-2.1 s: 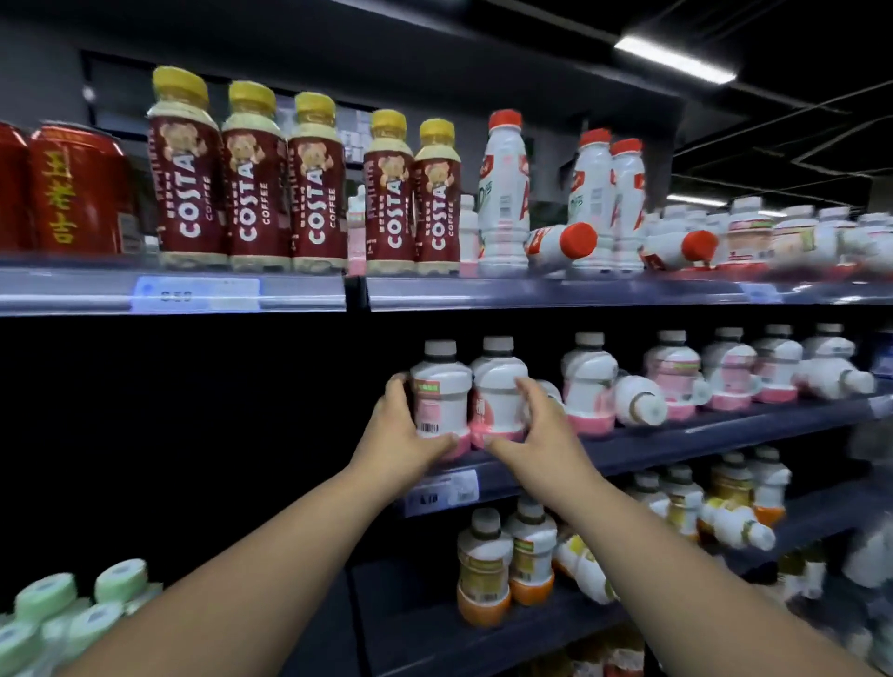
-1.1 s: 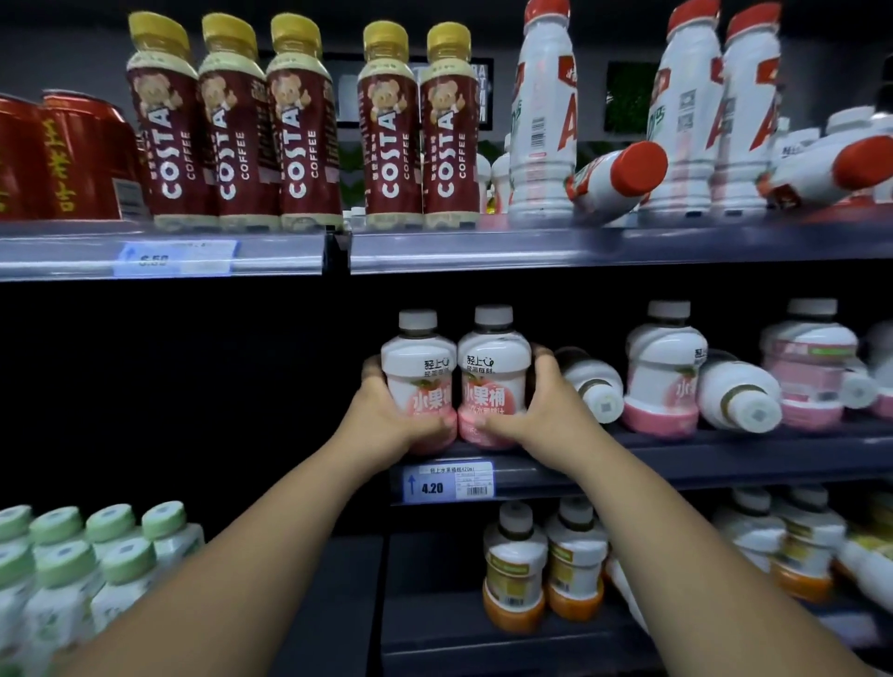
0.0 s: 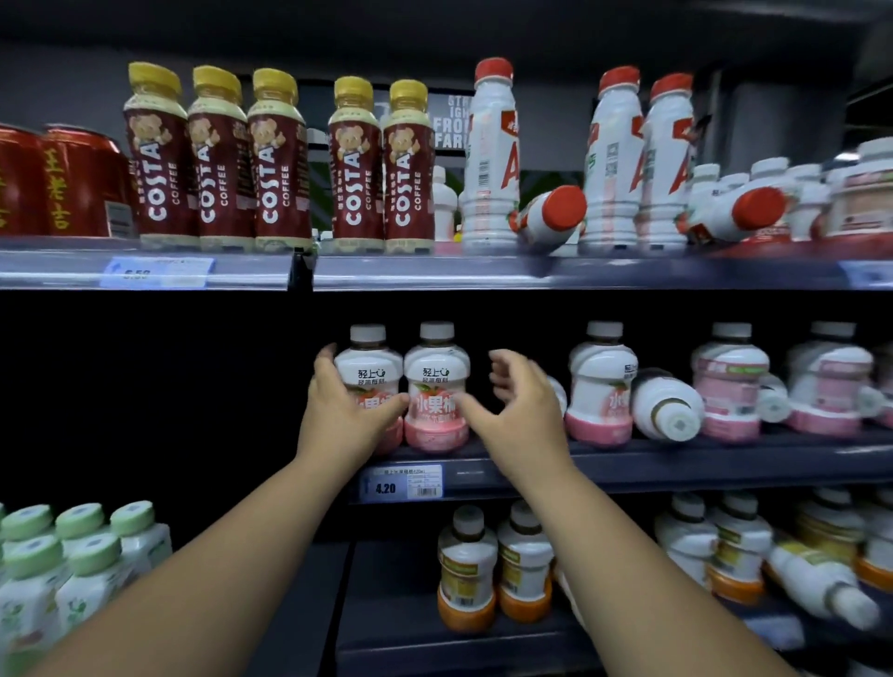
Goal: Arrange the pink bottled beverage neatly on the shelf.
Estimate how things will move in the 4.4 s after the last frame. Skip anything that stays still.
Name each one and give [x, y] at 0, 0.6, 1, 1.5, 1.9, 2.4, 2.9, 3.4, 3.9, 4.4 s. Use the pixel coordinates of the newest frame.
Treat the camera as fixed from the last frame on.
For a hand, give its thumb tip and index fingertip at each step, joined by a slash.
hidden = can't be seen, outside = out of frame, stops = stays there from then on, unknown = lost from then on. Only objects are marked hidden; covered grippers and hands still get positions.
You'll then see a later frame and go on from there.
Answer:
pink and white juice bottle: [555, 395] [513, 398] [513, 385] [502, 386] stops
left hand: [412, 402]/[338, 349] [404, 414]/[337, 369] [402, 413]/[333, 369] [401, 413]/[336, 368] [401, 415]/[337, 370] [401, 415]/[337, 370] [404, 419]/[354, 380] [505, 455]/[479, 386] [636, 428]/[595, 373] [635, 405]/[567, 372]
right hand: [452, 400]/[488, 359] [509, 417]/[535, 398] [513, 327]/[533, 313] [473, 405]/[535, 366] [483, 402]/[537, 362] [482, 405]/[535, 362] [482, 404]/[528, 369] [570, 433]/[604, 390] [678, 438]/[703, 401] [653, 436]/[675, 394]

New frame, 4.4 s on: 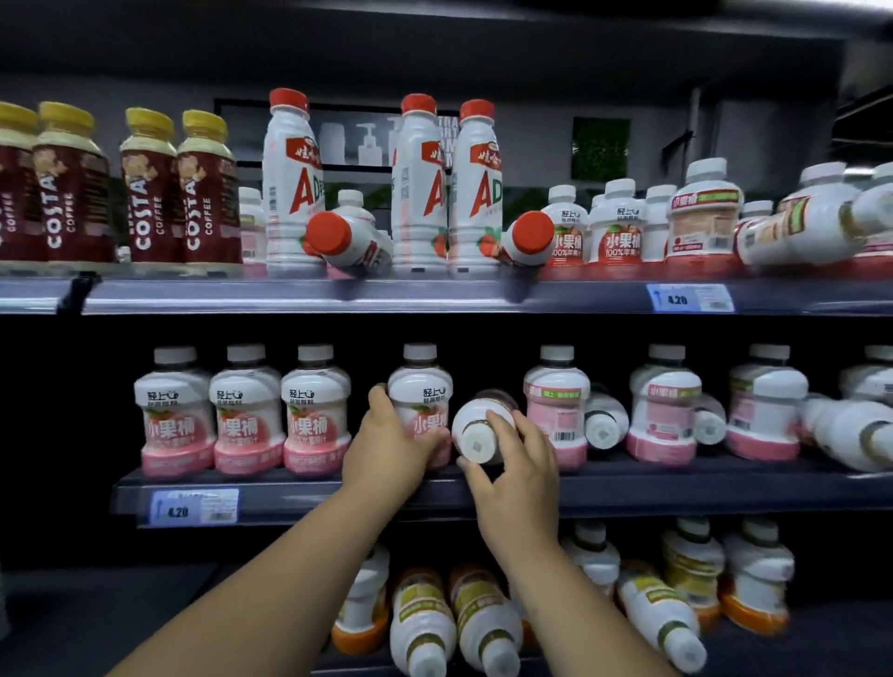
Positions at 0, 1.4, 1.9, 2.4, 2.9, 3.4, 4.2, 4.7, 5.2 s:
pink and white juice bottle: [420, 405] [394, 408] [382, 409] [379, 401] stops
pink and white juice bottle: [484, 429] [462, 407] [449, 408] stops
pink and white juice bottle: [557, 406] [557, 406] [557, 406] [557, 406] [557, 406] [557, 406] [542, 406] [523, 405] [512, 405]
left hand: [447, 429]/[389, 395] [372, 436]/[357, 401] [370, 467]/[358, 421] [295, 475]/[264, 409] [255, 497]/[253, 432] [470, 508]/[473, 438] [570, 432]/[517, 400] [482, 431]/[468, 377] [469, 435]/[440, 369]
right hand: [463, 462]/[488, 418] [442, 430]/[488, 391] [417, 464]/[468, 381] [393, 455]/[443, 384] [281, 504]/[297, 422] [489, 489]/[522, 422] [593, 455]/[598, 410] [517, 427]/[564, 369] [488, 429]/[561, 387]

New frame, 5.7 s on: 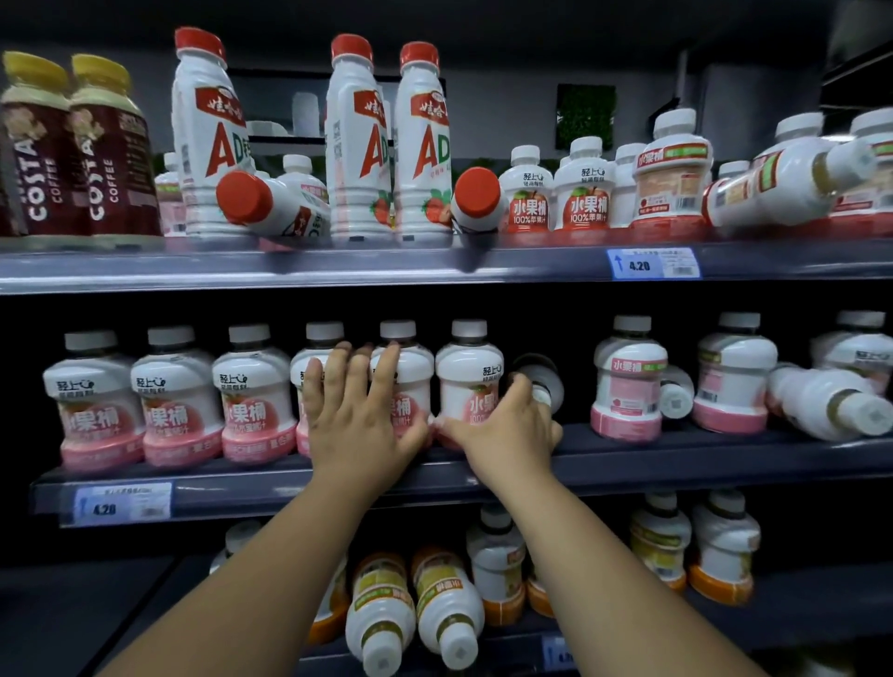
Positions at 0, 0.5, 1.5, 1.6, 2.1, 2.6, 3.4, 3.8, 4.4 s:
left hand: [418, 416]/[387, 345] [421, 416]/[388, 346] [419, 416]/[383, 348] [419, 415]/[384, 350] [421, 415]/[382, 349] [417, 416]/[384, 348] [638, 471]/[624, 397] [681, 427]/[642, 353] [666, 406]/[599, 341]
right hand: [439, 411]/[515, 375] [479, 402]/[519, 383] [522, 340]/[557, 323] [509, 378]/[562, 336] [506, 406]/[564, 358] [517, 403]/[551, 366] [671, 418]/[700, 382] [655, 372]/[680, 337] [682, 401]/[700, 366]

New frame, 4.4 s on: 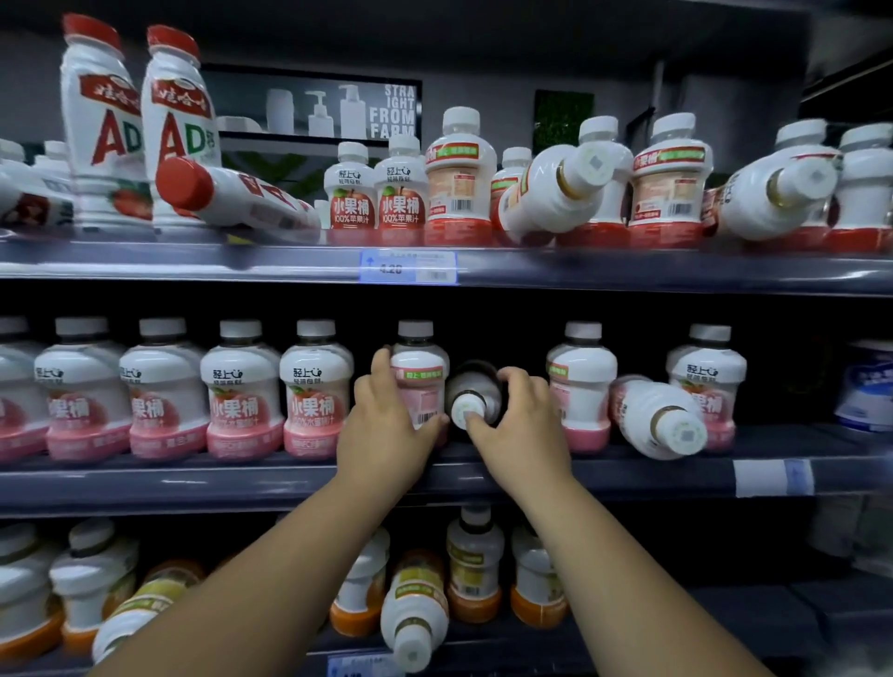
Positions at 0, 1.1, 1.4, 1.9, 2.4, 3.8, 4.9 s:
pink and white juice bottle: [416, 382] [413, 384] [419, 384] [422, 387] [421, 387] [387, 388] [387, 389]
pink and white juice bottle: [473, 396] [485, 386] [491, 387] [493, 387] [491, 387] [458, 387] [456, 387]
pink and white juice bottle: [580, 388] [580, 388] [580, 388] [580, 388] [580, 388] [580, 388] [552, 384]
pink and white juice bottle: [656, 417] [656, 417] [656, 417] [656, 417] [656, 417] [656, 417] [625, 416]
left hand: [449, 416]/[384, 346] [446, 420]/[375, 352] [467, 420]/[396, 377] [454, 416]/[397, 389] [448, 418]/[396, 396] [391, 486]/[390, 432] [619, 401]/[543, 349]
right hand: [468, 412]/[500, 375] [455, 383]/[519, 328] [466, 410]/[526, 347] [467, 419]/[530, 346] [462, 428]/[529, 347] [434, 441]/[500, 356] [631, 458]/[673, 389]

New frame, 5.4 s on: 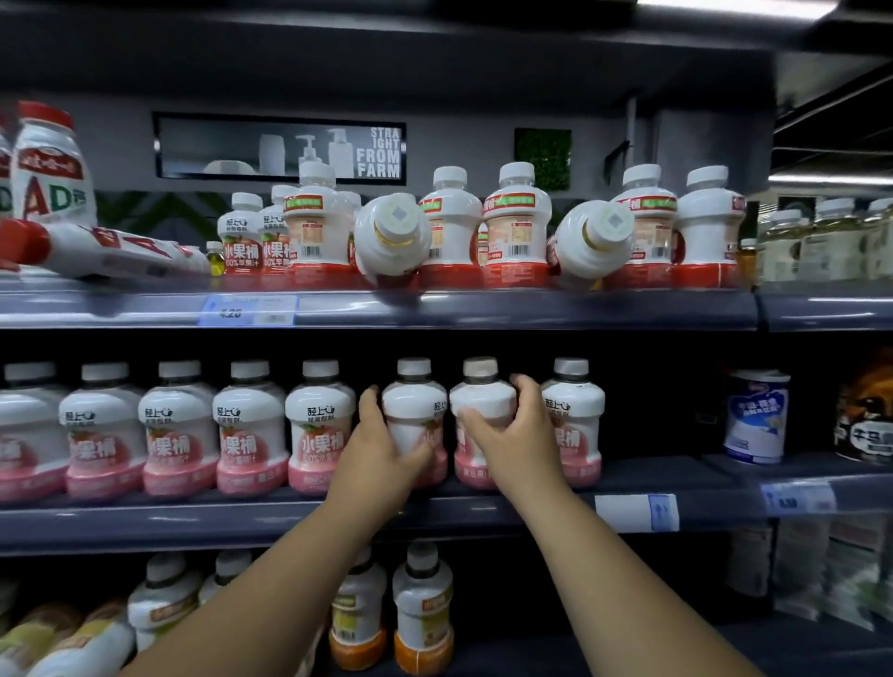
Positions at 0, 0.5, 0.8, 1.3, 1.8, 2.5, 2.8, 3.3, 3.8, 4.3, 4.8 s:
pink and white juice bottle: [414, 422] [432, 421] [428, 421] [426, 423] [426, 424] [379, 428] [390, 423] stops
pink and white juice bottle: [483, 422] [498, 423] [494, 421] [492, 423] [492, 422] [457, 423] [456, 415] [456, 415] [456, 415] [461, 419] [461, 422]
pink and white juice bottle: [571, 422] [571, 422] [571, 422] [571, 422] [571, 422] [571, 422] [571, 422] [571, 422] [583, 417] [561, 421] [522, 423]
left hand: [436, 436]/[377, 384] [462, 444]/[406, 406] [461, 450]/[406, 412] [457, 448]/[400, 415] [460, 452]/[399, 413] [385, 470]/[369, 417] [403, 484]/[394, 434] [517, 465]/[498, 407] [493, 442]/[472, 390] [482, 435]/[462, 390] [467, 452]/[459, 397]
right hand: [458, 414]/[509, 373] [469, 446]/[536, 381] [468, 453]/[515, 394] [477, 452]/[509, 407] [470, 454]/[508, 404] [434, 459]/[477, 410] [450, 476]/[495, 409] [588, 464]/[619, 412] [578, 445]/[609, 379] [561, 448]/[584, 383] [499, 455]/[543, 383]

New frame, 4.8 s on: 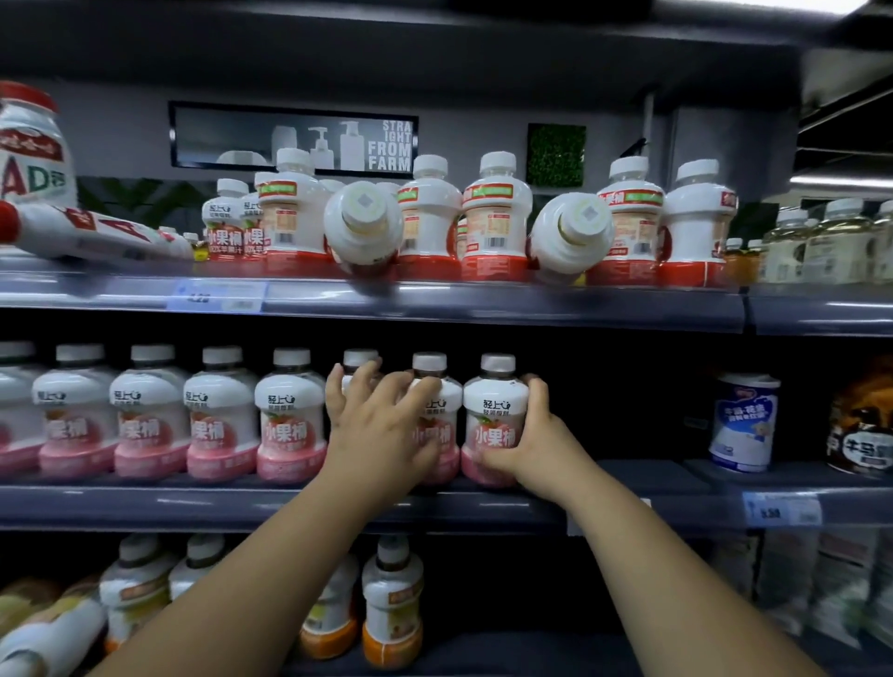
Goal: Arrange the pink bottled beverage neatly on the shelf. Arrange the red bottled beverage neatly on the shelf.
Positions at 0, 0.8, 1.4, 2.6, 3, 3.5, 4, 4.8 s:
pink and white juice bottle: [431, 416] [431, 415] [367, 401] stops
pink and white juice bottle: [495, 420] [496, 420] [428, 390] stops
red and white juice bottle: [627, 221] [627, 221] [627, 221] [639, 222] [630, 227] [632, 225] [632, 230] [656, 226]
red and white juice bottle: [696, 223] [696, 223] [696, 223] [699, 230] [705, 230] [717, 228] [717, 230] [725, 227]
left hand: [434, 447]/[430, 391] [436, 458]/[430, 393] [583, 411]/[572, 343] [680, 234]/[648, 175] [678, 249]/[611, 172] [674, 245]/[603, 184] [663, 252]/[595, 205] [675, 254]/[638, 167]
right hand: [468, 451]/[519, 380] [467, 462]/[521, 374] [618, 388]/[664, 312] [694, 250]/[716, 184] [692, 253]/[708, 213] [701, 256]/[724, 195] [690, 268]/[733, 183] [695, 268]/[748, 176]

